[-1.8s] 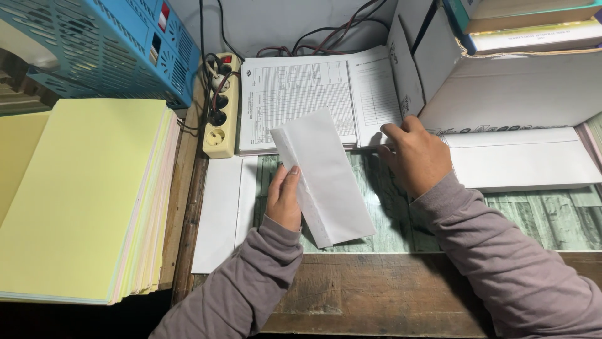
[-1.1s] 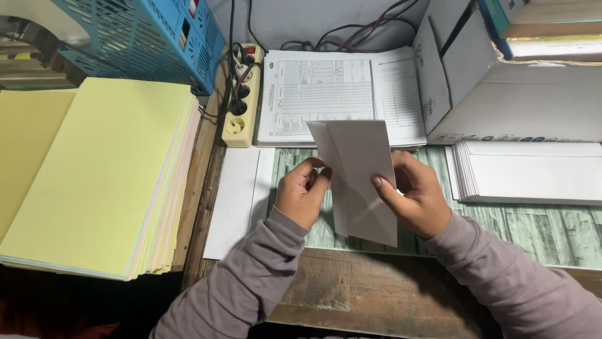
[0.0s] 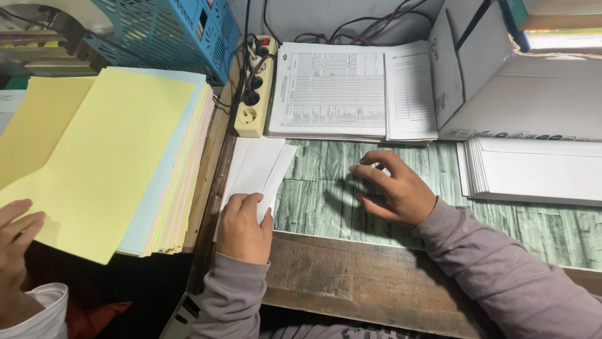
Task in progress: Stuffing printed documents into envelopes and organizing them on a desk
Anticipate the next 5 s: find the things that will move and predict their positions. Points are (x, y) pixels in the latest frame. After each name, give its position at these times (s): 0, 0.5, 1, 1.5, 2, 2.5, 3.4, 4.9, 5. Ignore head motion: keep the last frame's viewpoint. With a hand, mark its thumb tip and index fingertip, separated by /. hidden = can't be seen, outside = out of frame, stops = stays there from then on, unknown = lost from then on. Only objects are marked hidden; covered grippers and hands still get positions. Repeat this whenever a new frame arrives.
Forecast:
white envelope: (546, 168) (546, 168) (546, 168) (546, 168) (546, 168) (546, 168) (556, 174) (413, 191) (394, 191)
left hand: (265, 212)/(260, 198) (276, 208)/(246, 183) (280, 199)/(259, 174) (274, 195)/(259, 169) (269, 190)/(258, 167) (306, 198)/(276, 156) (375, 206)/(376, 204) (388, 214)/(365, 160) (395, 207)/(355, 151)
right hand: (358, 194)/(353, 168) (356, 192)/(351, 167) (361, 194)/(350, 172) (360, 193)/(350, 173) (360, 192)/(350, 172) (374, 191)/(369, 178) (492, 171)/(513, 142) (467, 178)/(478, 173) (438, 185)/(434, 178)

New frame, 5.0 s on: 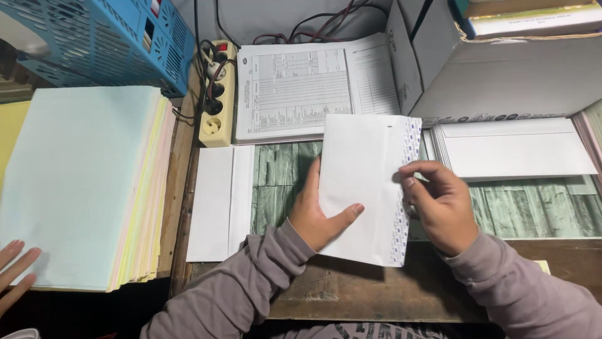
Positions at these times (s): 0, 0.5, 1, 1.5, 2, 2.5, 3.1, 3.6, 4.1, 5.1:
white envelope: (367, 188) (343, 194) (347, 191) (321, 182) (317, 182) (318, 185) (309, 170) (295, 180) (225, 198) (222, 205)
folded printed form: hidden hidden (365, 182) (377, 171) (394, 84) (376, 81) (374, 92) stops
left hand: (366, 207)/(322, 153) (355, 212)/(295, 137) (363, 211)/(303, 137) (345, 192)/(278, 135) (336, 192)/(275, 138) (331, 198)/(280, 138) (329, 180)/(283, 147) (321, 196)/(283, 152) (249, 201)/(210, 163) (292, 194)/(287, 165)
right hand: (406, 180)/(402, 173) (374, 208)/(364, 199) (365, 203)/(366, 200) (410, 174)/(410, 175) (430, 112)/(412, 93) (381, 111)/(365, 93) (362, 131)/(345, 148) (333, 189)/(307, 169) (317, 195)/(303, 171) (333, 202)/(329, 192)

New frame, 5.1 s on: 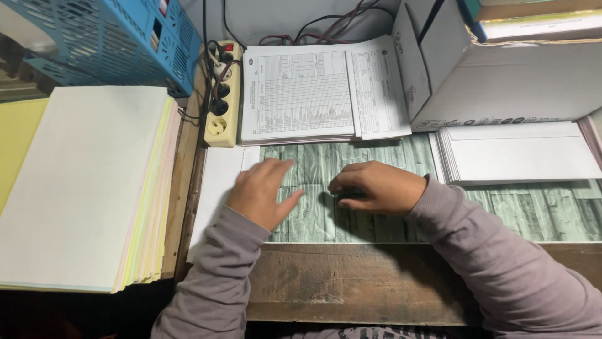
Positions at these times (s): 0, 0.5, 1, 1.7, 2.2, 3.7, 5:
white envelope: (521, 152) (521, 152) (521, 152) (521, 152) (525, 154) (354, 190) (286, 162)
left hand: (298, 192)/(293, 163) (328, 218)/(312, 210) (259, 198)/(250, 171) (277, 185)/(274, 158) (299, 193)/(302, 170) (365, 231)/(313, 151) (306, 175)/(246, 128)
right hand: (338, 201)/(335, 190) (489, 148)/(494, 131) (489, 139)/(492, 128) (494, 136)/(499, 118) (506, 128)/(504, 122) (390, 221)/(386, 213) (430, 161)/(413, 150)

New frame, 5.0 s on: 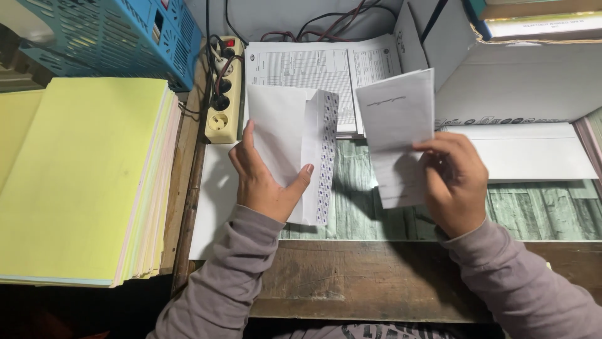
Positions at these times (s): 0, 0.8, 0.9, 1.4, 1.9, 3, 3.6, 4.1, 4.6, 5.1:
white envelope: (292, 155) (314, 177) (314, 179) (313, 177) (300, 154) (196, 157) (230, 203) (230, 206) (231, 202) (231, 199)
folded printed form: (400, 138) (367, 89) (366, 92) (379, 88) stops
left hand: (311, 170)/(251, 122) (324, 191)/(294, 142) (323, 190)/(293, 143) (320, 188)/(290, 141) (318, 168)/(256, 125) (245, 179)/(190, 161) (250, 198)/(222, 181) (238, 263)/(217, 206) (248, 252)/(237, 205) (255, 223)/(226, 194)
right hand: (434, 157)/(418, 146) (356, 139)/(341, 126) (354, 135)/(347, 118) (351, 139)/(356, 111) (361, 138)/(356, 126) (330, 175)/(319, 130) (327, 173)/(317, 134) (330, 176)/(317, 139) (332, 173)/(317, 144) (330, 174)/(319, 151)

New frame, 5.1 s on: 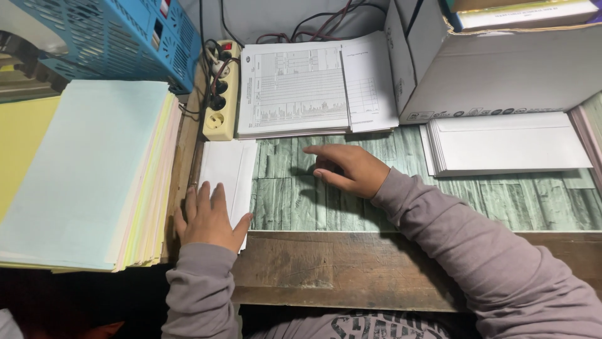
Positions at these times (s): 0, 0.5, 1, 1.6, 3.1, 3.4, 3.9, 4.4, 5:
white envelope: (508, 142) (508, 142) (508, 142) (510, 143) (344, 175) (341, 172) (341, 180) (341, 178) (322, 181)
folded printed form: hidden hidden hidden hidden hidden hidden (346, 176) (354, 168) (407, 111)
left hand: (247, 216)/(220, 189) (350, 205)/(350, 191) (348, 201)/(347, 198) (346, 203)/(344, 198) (319, 169)/(309, 140) (316, 169)/(306, 137) (350, 195)/(298, 121) (348, 194)/(302, 129) (338, 190)/(292, 135)
right hand: (313, 168)/(304, 147) (435, 129)/(439, 112) (472, 133)/(475, 113) (491, 131)/(486, 115) (377, 171)/(396, 148) (363, 176)/(356, 161) (357, 188)/(352, 172) (359, 184)/(366, 181) (428, 124)/(420, 116)

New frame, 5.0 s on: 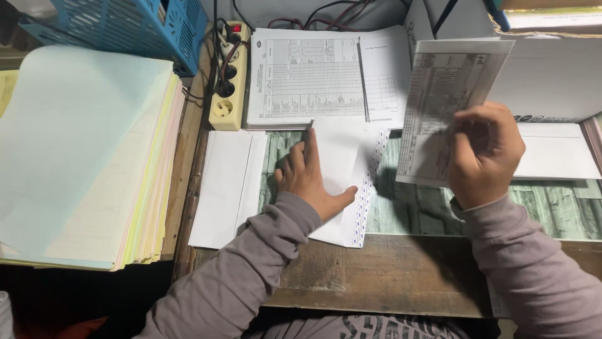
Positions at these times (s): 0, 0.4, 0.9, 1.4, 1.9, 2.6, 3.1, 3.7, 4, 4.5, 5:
white envelope: (342, 181) (343, 188) (345, 187) (347, 187) (347, 187) (340, 151) (325, 151) (236, 179) (234, 187) (244, 177) (244, 177)
folded printed form: (449, 113) (380, 69) (373, 89) (373, 85) (382, 82) (392, 79) stops
left hand: (357, 190)/(311, 130) (356, 198)/(323, 137) (354, 202)/(323, 137) (355, 201)/(324, 137) (354, 202)/(324, 136) (354, 167)/(297, 119) (348, 180)/(316, 130) (261, 191)/(226, 151) (261, 195)/(234, 177) (303, 178)/(292, 152) (343, 204)/(340, 190)
right hand: (465, 128)/(460, 119) (397, 79)/(389, 62) (385, 133)/(366, 118) (404, 128)/(382, 119) (394, 127)/(382, 113) (377, 133)/(375, 151) (357, 166)/(333, 149) (381, 134)/(355, 96) (383, 141)/(357, 109) (495, 139)/(493, 115) (490, 144)/(489, 121)

